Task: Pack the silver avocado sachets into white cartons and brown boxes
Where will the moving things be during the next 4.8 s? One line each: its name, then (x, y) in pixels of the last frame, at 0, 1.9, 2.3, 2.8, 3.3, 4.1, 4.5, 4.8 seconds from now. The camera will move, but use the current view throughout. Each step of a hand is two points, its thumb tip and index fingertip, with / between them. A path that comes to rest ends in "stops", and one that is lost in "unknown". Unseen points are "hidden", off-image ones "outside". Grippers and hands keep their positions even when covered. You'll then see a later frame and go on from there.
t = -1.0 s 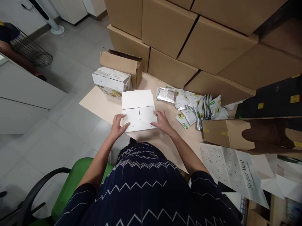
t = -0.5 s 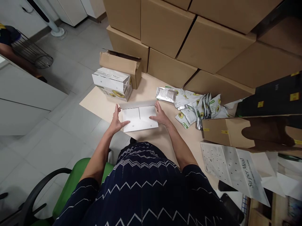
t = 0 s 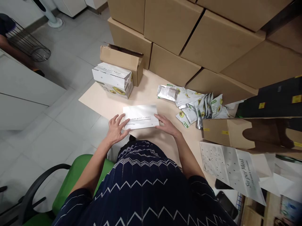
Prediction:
white printed carton: (140, 117) (103, 96) stops
open brown cardboard box: (231, 134) (253, 131) (248, 130) (242, 96) (155, 109) (152, 107) (151, 110) (153, 109)
left hand: (129, 130)/(129, 120) (135, 117)/(131, 101) (136, 121)/(139, 116) (146, 128)/(149, 125) (155, 144)/(162, 142) (150, 128)/(149, 127) (150, 132)/(149, 131) (149, 130)/(148, 131)
right hand: (155, 127)/(154, 115) (242, 124)/(263, 126) (240, 121)/(240, 121) (220, 125)/(219, 104) (148, 134)/(144, 128) (155, 128)/(158, 114) (154, 133)/(155, 119) (175, 111)/(169, 110)

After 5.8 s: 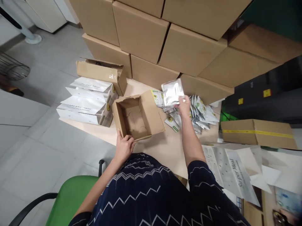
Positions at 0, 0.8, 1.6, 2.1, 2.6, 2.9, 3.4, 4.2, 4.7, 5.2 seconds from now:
silver avocado sachet: (173, 92) (134, 129) (138, 136) (141, 136) (141, 136) (141, 136) (141, 136) hidden hidden hidden
silver avocado sachet: hidden hidden hidden (161, 97) (160, 100) (177, 100) (138, 129) (139, 137) (143, 137) (143, 137)
left hand: (135, 140)/(136, 141) (136, 141)/(134, 140) (136, 140)/(135, 134) (132, 140)/(133, 139) (133, 140)/(133, 138) (134, 141)/(135, 139) (136, 144)/(137, 141) (135, 143)/(137, 138) stops
right hand: (180, 95)/(179, 96) (136, 127)/(133, 129) (137, 137)/(137, 139) (164, 97)/(164, 97) (157, 104)/(158, 103) (181, 105)/(180, 103) (148, 129)/(143, 130) (141, 141)/(141, 141) (164, 104)/(163, 97) (157, 107)/(156, 104)

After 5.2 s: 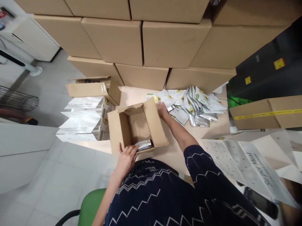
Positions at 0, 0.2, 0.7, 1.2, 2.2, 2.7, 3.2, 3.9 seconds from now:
silver avocado sachet: (156, 100) (162, 99) (143, 128) (137, 141) (144, 143) stops
silver avocado sachet: hidden hidden hidden (164, 103) (164, 103) (168, 102) (172, 102) (135, 135)
right hand: (155, 110)/(154, 106) (168, 102)/(165, 100) (163, 128)/(159, 126) (146, 139)/(146, 139) (143, 126)/(140, 126) unknown

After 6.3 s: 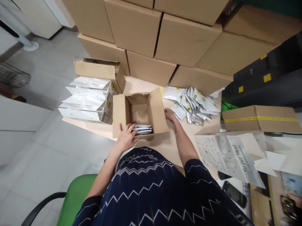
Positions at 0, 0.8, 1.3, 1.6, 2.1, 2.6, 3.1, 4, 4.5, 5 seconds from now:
silver avocado sachet: hidden (137, 118) (141, 125) (142, 125) (143, 123) (144, 122) hidden hidden hidden hidden
silver avocado sachet: (179, 111) (179, 111) (179, 111) (179, 111) (177, 110) (184, 108) (140, 107) (144, 117) stops
silver avocado sachet: hidden (174, 119) (174, 119) (174, 119) (174, 119) (174, 119) (174, 119) (174, 119) (172, 118) (186, 108)
left hand: (138, 139)/(139, 132) (138, 139)/(140, 132) (140, 139)/(140, 132) (141, 139)/(140, 131) (142, 136)/(140, 131) (141, 124)/(141, 119) (143, 126)/(142, 120) (142, 124)/(138, 115) (142, 124)/(139, 117) (142, 124)/(140, 118)
right hand: (163, 113)/(163, 114) (138, 116)/(136, 116) (139, 122)/(137, 123) (139, 122)/(137, 121) (175, 114)/(177, 108) (189, 109)/(187, 108) (147, 105)/(143, 103) (153, 97)/(151, 96) (159, 127)/(163, 118) (190, 112)/(189, 107)

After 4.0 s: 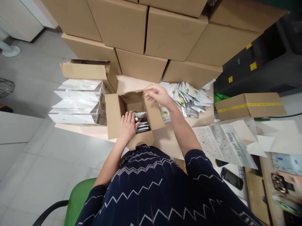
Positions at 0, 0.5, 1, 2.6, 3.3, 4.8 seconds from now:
silver avocado sachet: (165, 115) (168, 113) (181, 102) (141, 114) (140, 115) hidden
silver avocado sachet: hidden hidden hidden (181, 97) (178, 95) (134, 110)
right hand: (147, 94)/(145, 93) (157, 123)/(159, 115) (185, 106)/(184, 101) (134, 106)/(133, 109) (182, 99)/(180, 99) (132, 112)/(134, 111)

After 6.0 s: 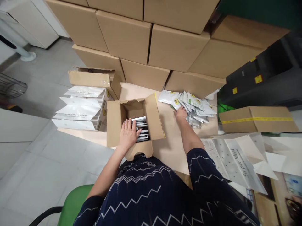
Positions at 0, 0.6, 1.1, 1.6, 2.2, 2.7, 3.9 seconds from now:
silver avocado sachet: (181, 107) (194, 91) (132, 114) (138, 118) (138, 115) stops
silver avocado sachet: hidden hidden hidden hidden hidden (175, 101) (184, 101)
right hand: (175, 111)/(181, 108) (196, 105)/(194, 100) (140, 111)/(136, 110) (137, 118)/(137, 118) (168, 96)/(168, 99) (173, 104)/(172, 103) (187, 108)/(189, 100)

